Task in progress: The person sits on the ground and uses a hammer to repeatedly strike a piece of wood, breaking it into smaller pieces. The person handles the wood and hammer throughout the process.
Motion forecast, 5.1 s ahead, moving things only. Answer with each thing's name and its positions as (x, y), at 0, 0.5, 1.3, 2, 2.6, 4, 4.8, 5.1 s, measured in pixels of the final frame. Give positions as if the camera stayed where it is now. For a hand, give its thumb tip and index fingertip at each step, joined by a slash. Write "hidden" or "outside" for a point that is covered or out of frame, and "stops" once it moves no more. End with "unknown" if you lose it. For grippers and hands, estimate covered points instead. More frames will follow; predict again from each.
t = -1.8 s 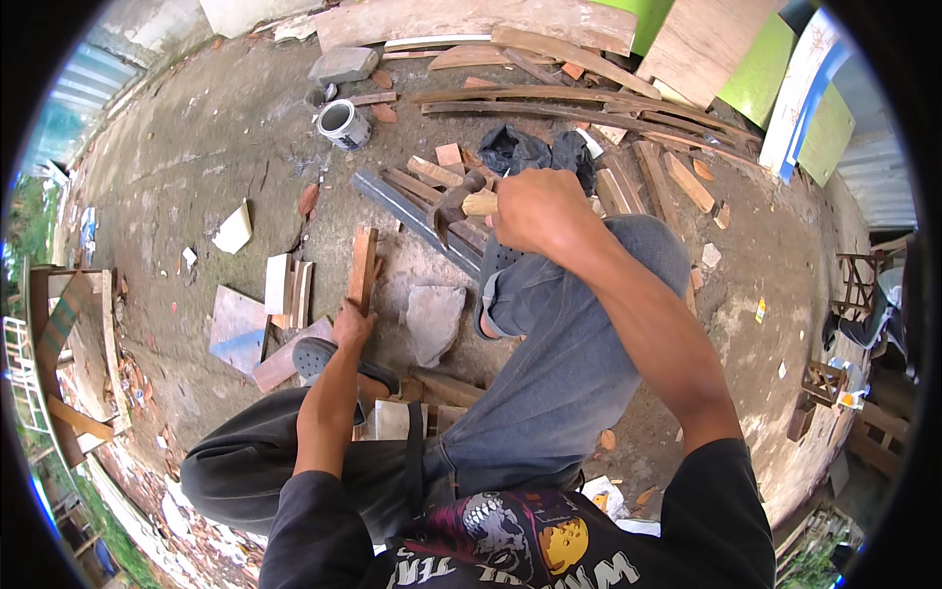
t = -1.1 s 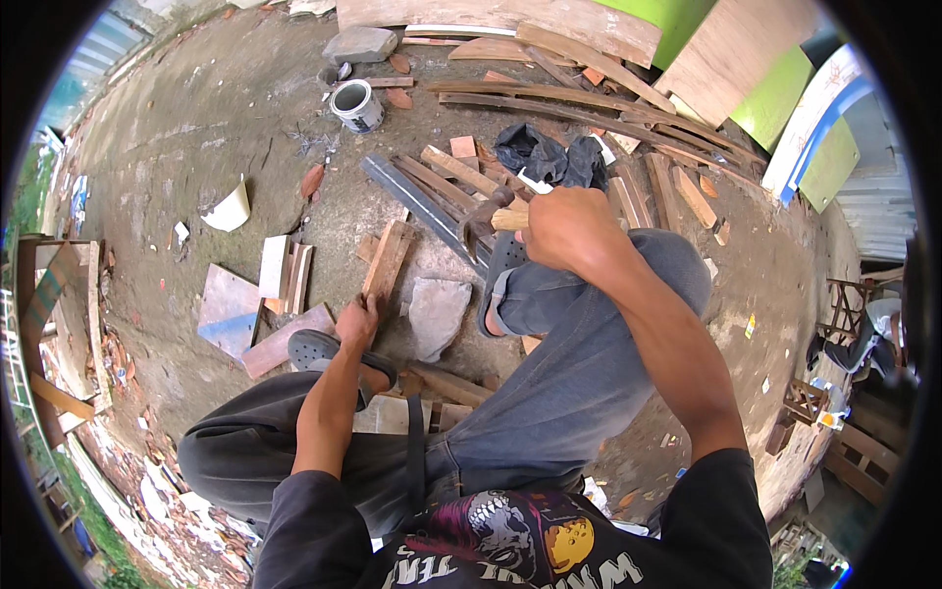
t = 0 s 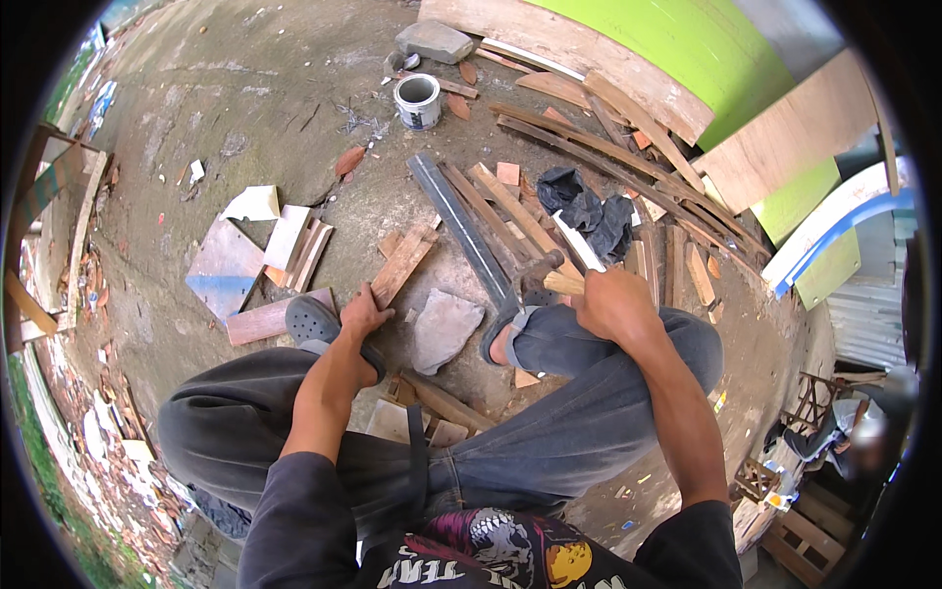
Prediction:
claw hammer with wooden handle: (556, 281) (541, 274) (547, 290) (541, 290) (535, 285) (448, 250) (524, 136) (557, 72)
long brown wooden beam: (374, 299) (375, 295) (377, 306) (383, 325) (363, 301) (365, 304) (369, 233) (363, 106)
left hand: (390, 311)/(362, 284) (388, 305)/(367, 295) (394, 301)/(376, 292) (411, 321)/(384, 302) (382, 293)/(357, 282) (386, 292)/(359, 288) (391, 238)/(362, 207) (390, 116)/(359, 72)
right hand: (570, 302)/(595, 300) (559, 298)/(588, 292) (569, 310)/(595, 302) (560, 309)/(585, 299) (556, 300)/(585, 291) (443, 272)/(457, 284) (520, 175)/(538, 188) (538, 105)/(550, 129)

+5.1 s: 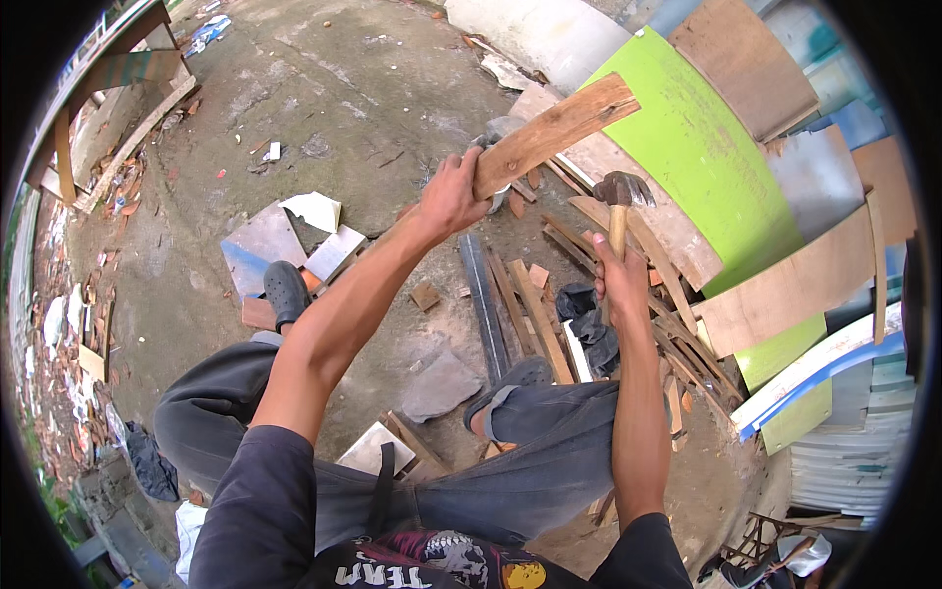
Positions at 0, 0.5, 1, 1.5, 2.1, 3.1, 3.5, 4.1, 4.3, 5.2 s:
claw hammer with wooden handle: (618, 218) (560, 243) (432, 286) (390, 285) (389, 296) (415, 318) (414, 322) (412, 316) (411, 293) (420, 335)
long brown wooden beam: (468, 184) (314, 257) (321, 288) (320, 271) (317, 285) (323, 238) (316, 233) (308, 240) (303, 237) (313, 263)
left hand: (485, 202)/(476, 156) (333, 287)/(347, 267) (359, 319)/(359, 305) (375, 312)/(375, 304) (348, 292)/(329, 271) (336, 223)/(319, 220) (332, 209)/(313, 210) (321, 224)/(310, 221) (321, 221)/(307, 218) (341, 262)/(319, 254)
right hand: (597, 239)/(598, 258) (543, 268)/(555, 284) (408, 325)/(423, 314) (365, 331)/(370, 319) (370, 343)/(376, 317) (406, 338)/(415, 343) (411, 336)/(416, 341) (409, 335)/(414, 340) (405, 309)/(411, 312) (413, 355)/(415, 365)

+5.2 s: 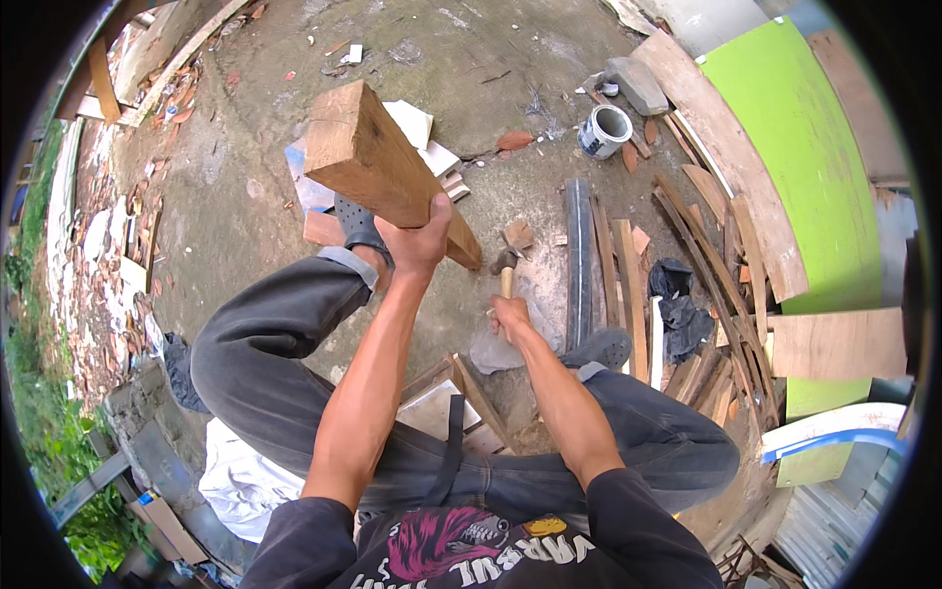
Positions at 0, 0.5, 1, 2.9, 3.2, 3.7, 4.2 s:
claw hammer with wooden handle: (506, 277) (600, 268) (670, 291) (608, 215) (566, 205) (599, 236) (623, 239)
long brown wooden beam: (405, 191) (403, 172) (412, 214) (472, 277) (456, 272) (464, 274) (461, 280)
left hand: (442, 196)/(413, 180) (433, 164)/(411, 154) (298, 185)/(325, 172) (426, 302)/(410, 312) (505, 268)/(480, 240) (505, 266)/(486, 239) (501, 274)/(486, 244)
right hand: (494, 298)/(494, 308) (590, 301)/(599, 313) (651, 312)/(648, 325) (579, 220)/(583, 227) (547, 217)/(550, 223) (583, 245)/(580, 262) (595, 241)/(591, 263)

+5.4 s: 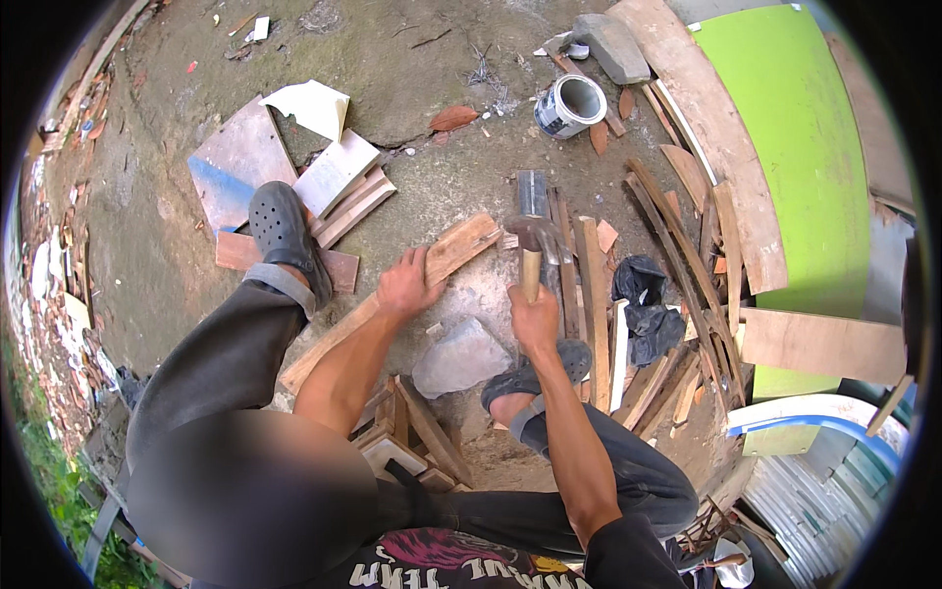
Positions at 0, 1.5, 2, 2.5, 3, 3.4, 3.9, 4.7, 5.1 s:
claw hammer with wooden handle: (531, 262) (534, 281) (594, 279) (608, 324) (547, 298) (537, 303) (543, 326) (530, 310) (535, 311)
long brown wooden beam: (395, 296) (394, 289) (384, 266) (390, 259) (379, 271) (388, 279) (398, 288) (389, 276) (393, 272)
left hand: (441, 285)/(424, 248) (440, 280)/(422, 244) (415, 244)/(411, 242) (436, 248)/(416, 233) (430, 234)/(401, 222) (432, 252)/(396, 238) (448, 279)/(413, 244) (433, 264)/(407, 224) (472, 259)/(429, 221)
right hand: (511, 287)/(515, 303) (506, 279)/(504, 297) (569, 310)/(575, 323) (583, 356)/(586, 369) (530, 336)/(537, 346) (526, 337)/(531, 343) (534, 348)/(543, 351) (524, 332)/(537, 335) (528, 333)/(539, 334)

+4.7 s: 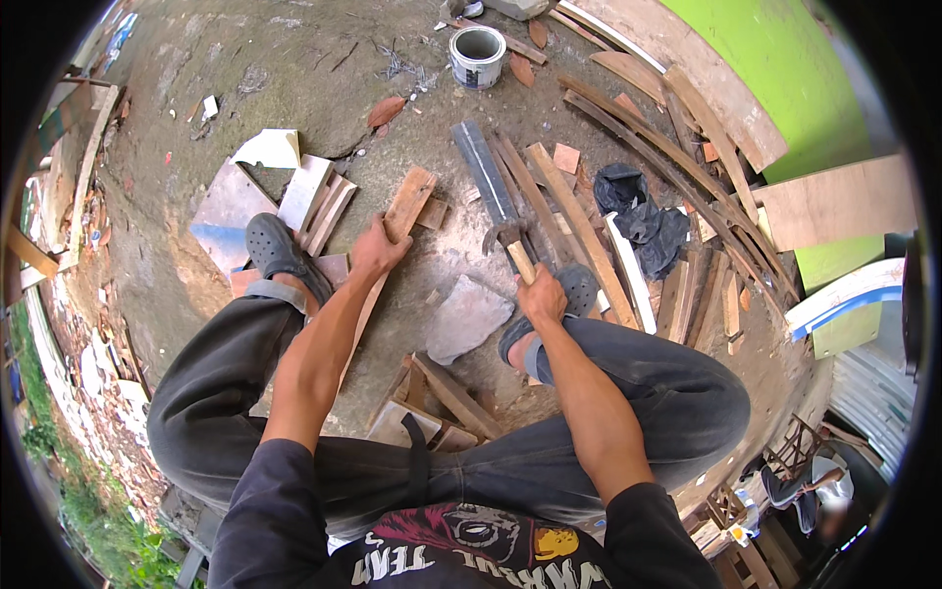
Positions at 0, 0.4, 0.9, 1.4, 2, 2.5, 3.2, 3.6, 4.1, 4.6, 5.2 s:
claw hammer with wooden handle: (517, 253) (524, 254) (533, 249) (541, 260) (578, 302) (544, 330) (561, 338) (564, 346) (554, 345) (531, 319) (546, 359)
long brown wooden beam: (377, 265) (378, 259) (389, 264) (418, 322) (423, 318) (417, 335) (419, 332) (419, 332) (424, 331) stops
left hand: (411, 241)/(380, 216) (445, 225)/(395, 205) (443, 228)/(412, 201) (485, 313)/(463, 270) (473, 313)/(449, 279) (484, 320)/(458, 286) (479, 317)/(455, 283) (481, 317)/(458, 287) (484, 317)/(461, 281) (483, 320)/(456, 277) (484, 313)/(457, 271)
right hand: (517, 276)/(534, 276) (523, 276)/(537, 276) (521, 275)/(530, 279) (523, 284)/(529, 289) (545, 316)/(551, 335) (520, 350)/(526, 360) (528, 345)/(533, 357) (523, 349)/(522, 360) (525, 355)/(529, 364) (512, 355)/(519, 366) (514, 347)/(519, 355)

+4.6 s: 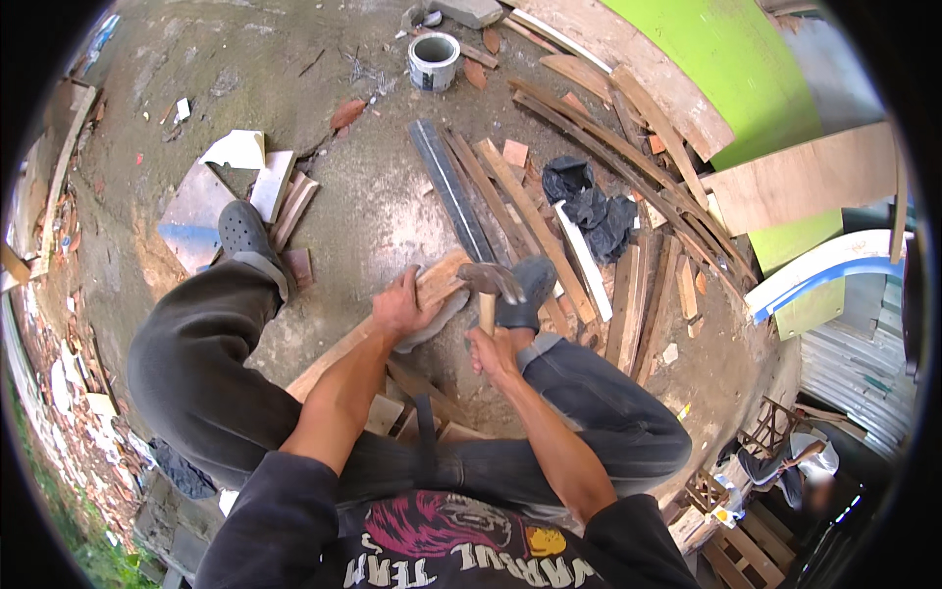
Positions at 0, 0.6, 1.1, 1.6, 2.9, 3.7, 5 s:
claw hammer with wooden handle: (487, 299) (505, 337) (492, 296) (519, 290) (506, 287) (492, 274) (493, 268)
left hand: (441, 304)/(414, 264) (442, 298)/(415, 258) (444, 301)/(416, 263) (441, 292)/(417, 260) (443, 296)/(413, 276) (449, 312)/(412, 289) (456, 313)/(422, 283)
right hand: (471, 334)/(478, 345) (473, 326)/(478, 335) (484, 325)/(490, 332) (501, 308)/(505, 322) (490, 312)/(496, 322) (484, 311)/(489, 324) (494, 307)/(501, 316)

